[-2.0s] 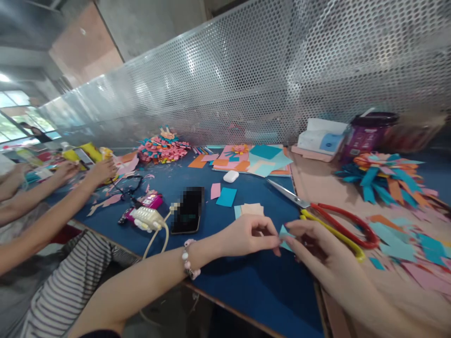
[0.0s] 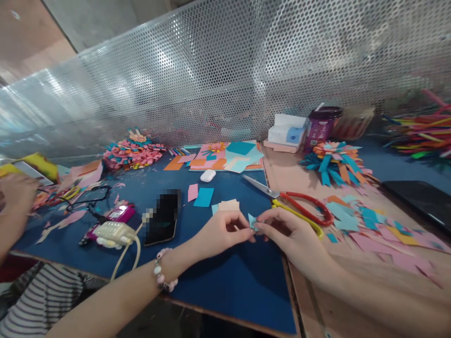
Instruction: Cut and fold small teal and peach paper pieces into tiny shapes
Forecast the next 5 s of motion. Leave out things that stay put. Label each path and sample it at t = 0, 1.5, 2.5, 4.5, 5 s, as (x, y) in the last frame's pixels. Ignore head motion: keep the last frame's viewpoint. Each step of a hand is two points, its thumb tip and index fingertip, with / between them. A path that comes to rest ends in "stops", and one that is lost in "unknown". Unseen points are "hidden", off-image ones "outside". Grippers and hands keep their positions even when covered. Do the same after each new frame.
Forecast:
left hand: (256, 232)/(251, 235) (252, 234)/(249, 237) (255, 231)/(251, 235) (250, 222)/(251, 228) (251, 224)/(251, 230)
right hand: (257, 222)/(258, 224) (254, 228)/(261, 238) (256, 221)/(254, 226) unknown

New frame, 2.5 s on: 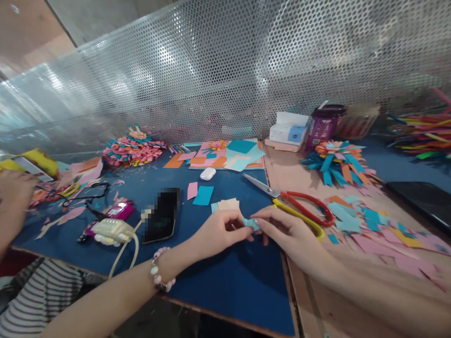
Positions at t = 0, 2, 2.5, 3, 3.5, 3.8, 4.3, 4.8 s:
left hand: (255, 231)/(251, 235) (250, 221)/(250, 228) (251, 223)/(251, 229) (256, 226)/(253, 230) (255, 233)/(253, 233) stops

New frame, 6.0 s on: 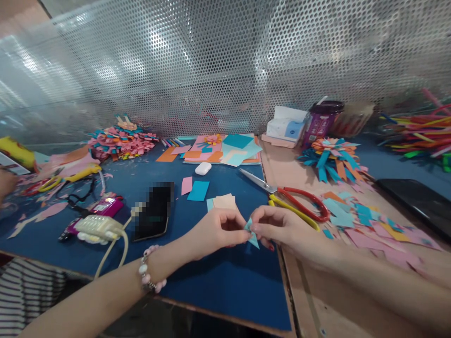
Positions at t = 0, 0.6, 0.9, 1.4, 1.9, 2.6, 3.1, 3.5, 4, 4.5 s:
small light teal folded paper: (252, 232) (252, 231) (251, 231) (255, 240) (255, 244) (248, 224) stops
left hand: (253, 238)/(247, 237) (253, 235)/(248, 236) (254, 233)/(245, 234) (258, 247)/(250, 242) (258, 260)/(254, 256) (254, 227)/(248, 231) (253, 228)/(251, 232) (252, 223)/(249, 231) stops
right hand: (251, 226)/(255, 228) (251, 229)/(257, 229) (254, 217)/(260, 235) (254, 234)/(267, 251) (256, 242)/(265, 259) (260, 225)/(254, 226) (259, 228)/(254, 230) (255, 228)/(250, 228) (255, 225)/(253, 229) (254, 223)/(254, 230)

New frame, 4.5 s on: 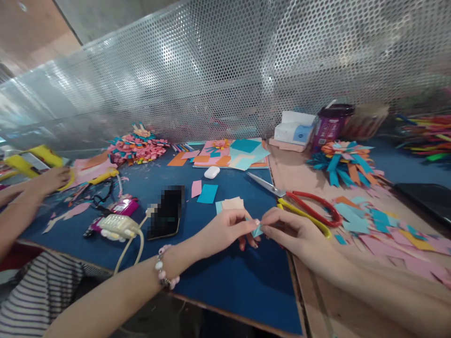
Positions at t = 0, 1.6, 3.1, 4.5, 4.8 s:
small light teal folded paper: (257, 229) (255, 226) (258, 221) (250, 217) (254, 221)
left hand: (261, 223)/(258, 234) (262, 225)/(258, 230) (262, 219)/(255, 224) (251, 215)/(252, 218) (255, 217)/(255, 223)
right hand: (263, 225)/(263, 232) (260, 223)/(261, 230) (263, 215)/(259, 222) (265, 223)/(265, 224) (262, 217)/(259, 223)

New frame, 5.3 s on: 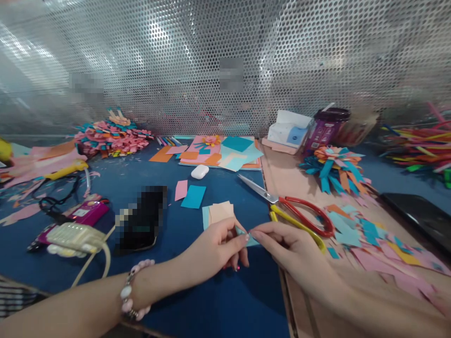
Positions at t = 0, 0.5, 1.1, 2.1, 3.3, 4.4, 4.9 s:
right hand: (254, 231)/(249, 241) (254, 233)/(249, 241) (255, 232)/(250, 242) (261, 251)/(250, 249) stops

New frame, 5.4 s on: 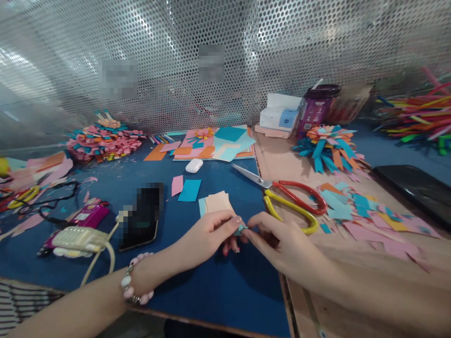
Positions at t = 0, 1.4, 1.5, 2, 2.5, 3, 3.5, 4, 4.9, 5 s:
left hand: (244, 217)/(243, 237) (245, 228)/(242, 222) (244, 229)/(242, 223) (240, 228)/(242, 226) (238, 234)/(241, 231) (239, 236)/(244, 233) (238, 236)/(244, 234) (238, 237)/(247, 235) (242, 237)/(242, 232) (244, 238)/(244, 236)
right hand: (248, 232)/(247, 234) (251, 226)/(256, 237) (250, 225)/(256, 236) (246, 228)/(248, 226) (246, 232)/(249, 232) (246, 231)/(250, 236) stops

